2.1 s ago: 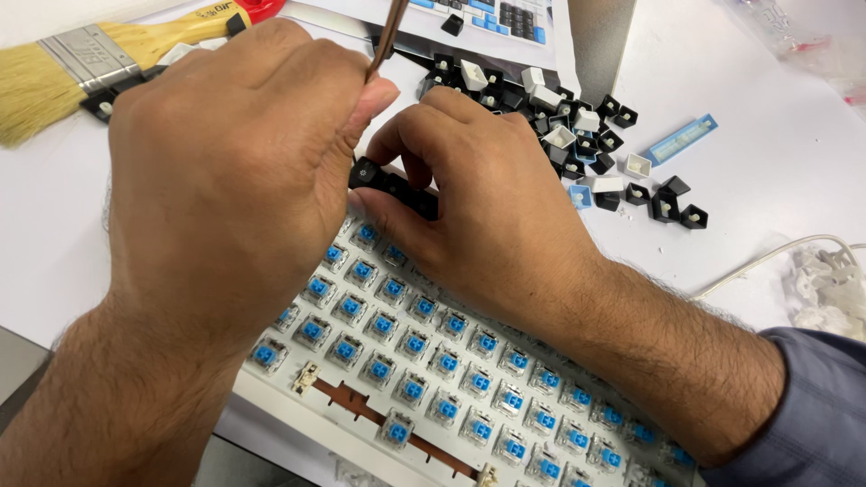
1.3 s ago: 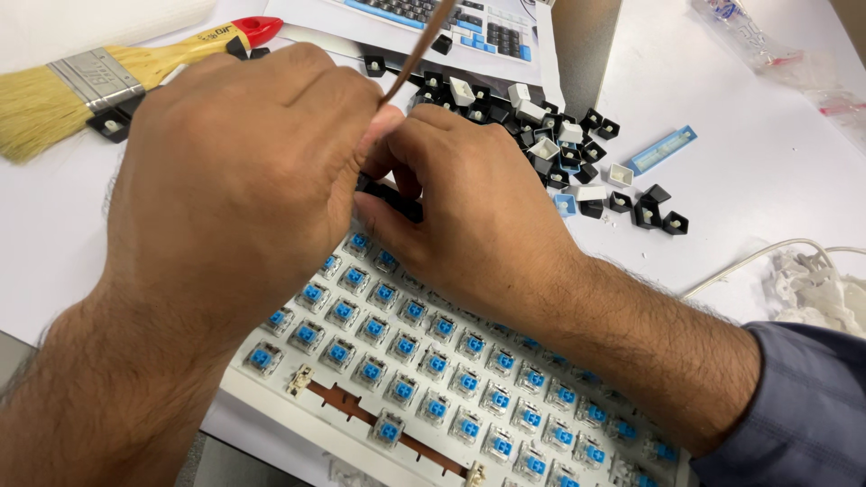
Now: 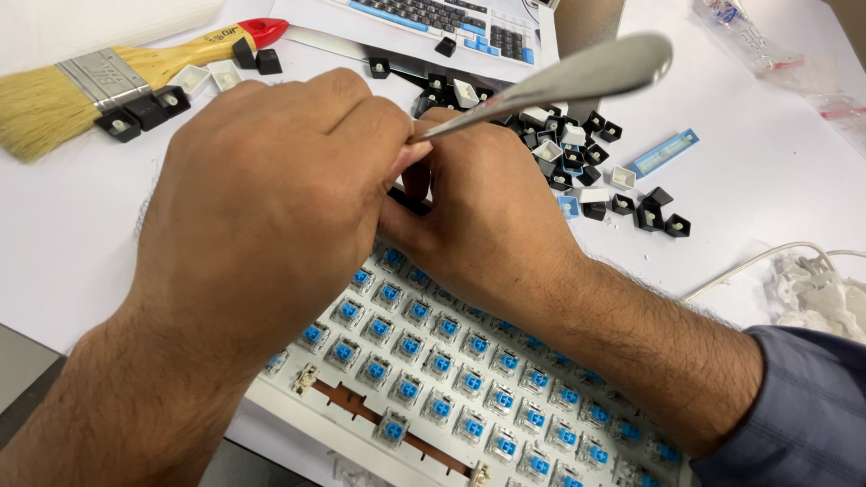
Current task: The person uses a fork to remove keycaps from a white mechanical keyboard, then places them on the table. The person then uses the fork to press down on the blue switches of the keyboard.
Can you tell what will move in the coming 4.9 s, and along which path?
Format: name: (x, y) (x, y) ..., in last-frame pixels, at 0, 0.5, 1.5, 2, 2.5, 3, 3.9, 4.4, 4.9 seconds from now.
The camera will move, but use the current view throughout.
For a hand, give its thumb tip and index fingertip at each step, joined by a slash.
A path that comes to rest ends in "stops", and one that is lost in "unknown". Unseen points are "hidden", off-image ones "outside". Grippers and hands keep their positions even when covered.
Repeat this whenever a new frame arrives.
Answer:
metal fork: (453, 124) (381, 79) (263, 64) (343, 79) (391, 88) (438, 123) (374, 96) (387, 102) (429, 109)
left hand: (414, 141)/(381, 157) (382, 107)/(351, 128) (289, 70)/(273, 103) (360, 101)/(311, 123) (390, 113)/(346, 130) (394, 152)/(357, 160) (370, 127)/(351, 130) (375, 134)/(350, 137) (384, 141)/(362, 143)
right hand: (368, 201)/(402, 186) (366, 202)/(389, 179) (360, 203)/(387, 192) (365, 201)/(391, 189) (368, 202)/(395, 189) (366, 206)/(394, 193) (365, 200)/(391, 185) (361, 202)/(390, 185) (354, 196)/(378, 187)

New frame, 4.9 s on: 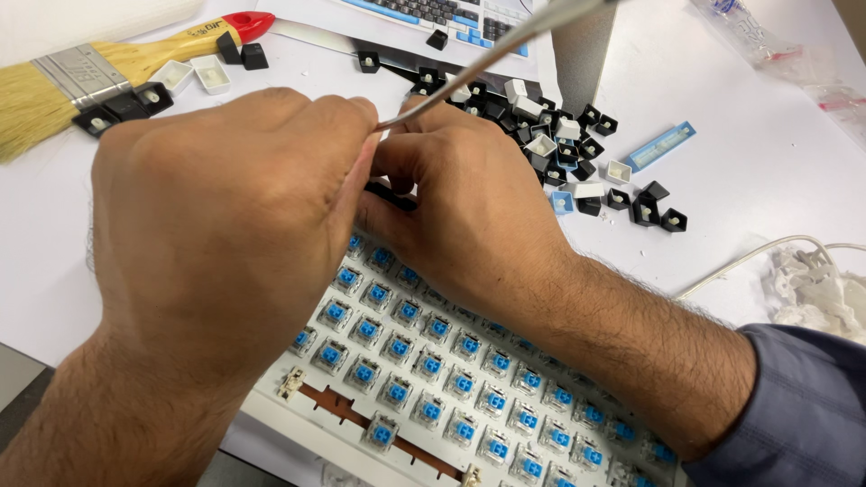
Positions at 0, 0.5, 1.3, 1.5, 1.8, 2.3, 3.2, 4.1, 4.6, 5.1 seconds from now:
metal fork: (422, 107) (377, 96) (240, 79) (236, 81) (254, 83) (365, 86) (292, 80) (258, 87) (141, 63) (122, 51)
black keycap: (369, 185) (358, 177) (355, 179) (356, 179) (354, 179) (355, 178) (351, 180) hidden hidden hidden
left hand: (376, 140)/(353, 143) (353, 121)/(337, 120) (271, 85)/(263, 98) (270, 83)/(268, 93) (282, 88)/(281, 93) (347, 123)/(329, 130) (311, 100)/(308, 86) (288, 90)/(285, 89) (163, 49)/(171, 56) (153, 50)/(163, 55)
right hand: (346, 197)/(371, 186) (351, 194)/(374, 182) (347, 200)/(369, 184) (346, 200)/(368, 184) (347, 200)/(367, 183) (355, 196)/(377, 179) (345, 201)/(369, 185) (405, 179)/(427, 158) (364, 214)/(381, 190) (297, 192)/(338, 167)

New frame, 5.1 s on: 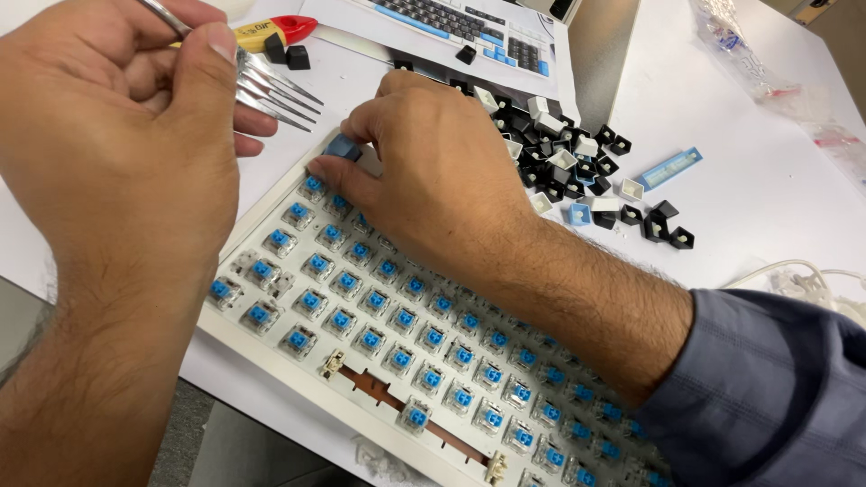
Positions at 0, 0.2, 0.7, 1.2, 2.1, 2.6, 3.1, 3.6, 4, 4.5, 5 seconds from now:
metal fork: (184, 31) (200, 33) (262, 53) (230, 68) (344, 141) (344, 124) (392, 107) (411, 106) (414, 105) (418, 109) (392, 107)
white mechanical keyboard: (514, 356) (514, 356) (514, 356) (525, 351) (534, 346) stops
light blue Esc keycap: (342, 147) (339, 141) (349, 140) (350, 144) (428, 208) (428, 207) (424, 207) (421, 206) stops
left hand: (210, 31)/(219, 37) (224, 38)/(238, 39) (283, 50)/(282, 56) (273, 62)/(273, 73) (383, 146)/(392, 147) (373, 127)/(376, 121) (409, 120)/(397, 122) (418, 127)/(384, 150) (413, 132)/(381, 153) (419, 142)/(389, 149) (408, 129)/(382, 143)
right hand: (324, 173)/(363, 153) (321, 157)/(354, 147) (331, 155)/(366, 143) (332, 165)/(377, 141) (424, 242)/(445, 208) (420, 227)/(431, 201) (414, 225)/(430, 210) (413, 227)/(434, 204) (414, 224)/(433, 208) (409, 229)/(432, 205) (411, 222)/(426, 210)

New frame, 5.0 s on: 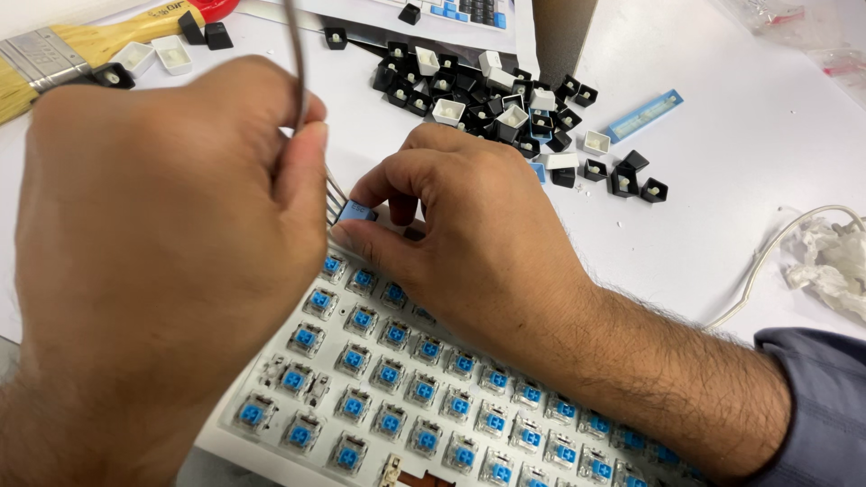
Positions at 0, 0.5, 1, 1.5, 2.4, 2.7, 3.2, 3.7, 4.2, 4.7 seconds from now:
metal fork: (299, 101) (225, 132) (365, 104) (390, 109) (320, 99) (449, 125) (398, 125) (262, 120) (297, 104) (274, 87)
left hand: (324, 127)/(294, 148) (268, 141)/(266, 143) (350, 153)/(310, 170) (358, 155)/(312, 181) (321, 143)/(304, 151) (343, 194)/(329, 205) (356, 171)/(333, 188) (306, 145)/(293, 150) (326, 141)/(309, 149) (333, 96)/(291, 147)
right hand: (352, 235)/(370, 219) (353, 234)/(373, 217) (357, 236)/(382, 214) (355, 234)/(384, 228) (356, 236)/(371, 216) (360, 236)/(391, 221) (359, 229)/(375, 213) stops

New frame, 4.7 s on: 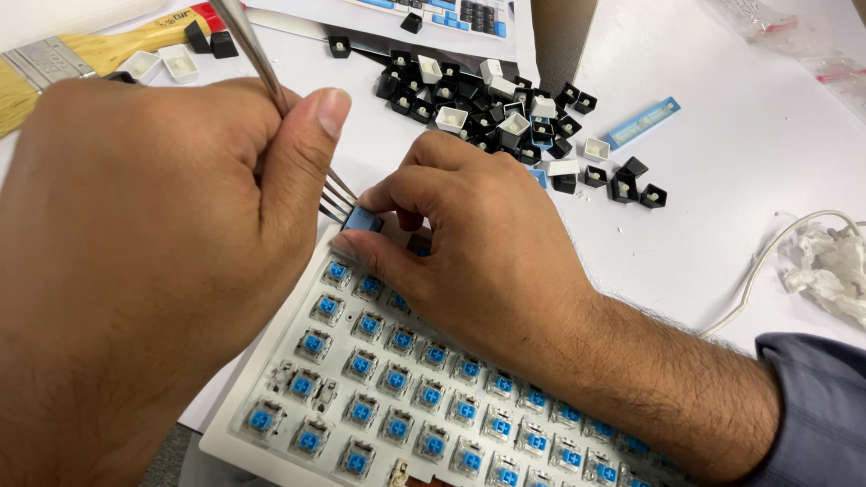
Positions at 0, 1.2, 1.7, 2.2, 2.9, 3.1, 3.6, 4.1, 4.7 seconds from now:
metal fork: (279, 97) (414, 104) (427, 93) (423, 100) (500, 142) (511, 152) (358, 113) (294, 104) (137, 66)
light blue Esc keycap: (361, 221) (367, 220) (370, 222) (360, 223) (359, 226) (358, 227) (358, 230) (355, 229) (436, 166)
left hand: (339, 107)/(294, 156) (407, 140)/(360, 142) (401, 129)/(355, 150) (384, 155)/(344, 166) (376, 201)/(399, 201) (380, 196)/(396, 197) (361, 147)/(322, 171) (313, 113)/(305, 142) (168, 72)/(211, 129)
right hand: (350, 247)/(374, 223) (359, 243)/(391, 231) (365, 244)/(386, 227) (360, 245)/(376, 229) (363, 253)/(397, 231) (352, 257)/(389, 220) (352, 255)/(379, 234) (346, 252)/(374, 231) (439, 190)/(446, 161)

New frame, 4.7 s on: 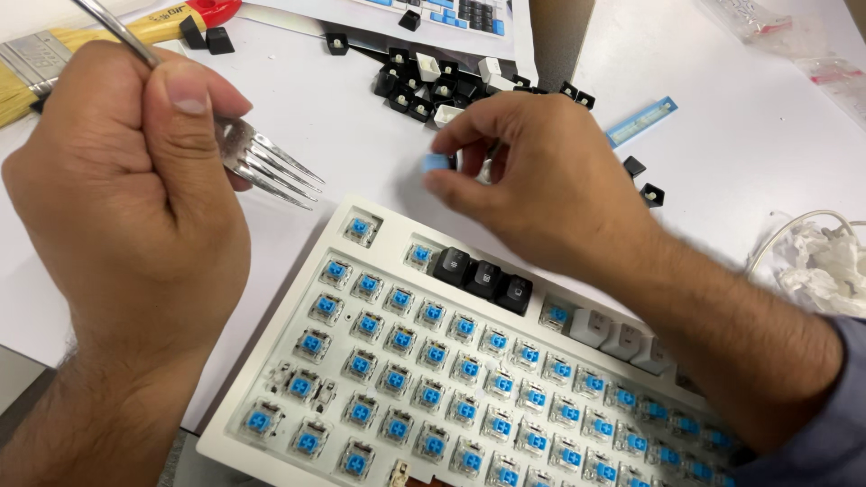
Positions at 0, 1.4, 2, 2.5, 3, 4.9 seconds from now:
metal fork: (156, 65) (95, 108) (63, 95) (132, 92) (208, 91) hidden
white mechanical keyboard: (501, 387) (483, 338) (517, 272) (491, 258) (475, 258) (440, 257)
left hand: (186, 70)/(223, 127) (104, 124)/(175, 159) (66, 113)/(147, 151) (90, 82)/(160, 127) (171, 46)/(234, 96) unknown
right hand: (440, 188)/(447, 159) (467, 472)/(460, 183) (438, 345)/(472, 140) (785, 213)/(816, 224) (793, 244)/(811, 275) (713, 222)/(734, 233)

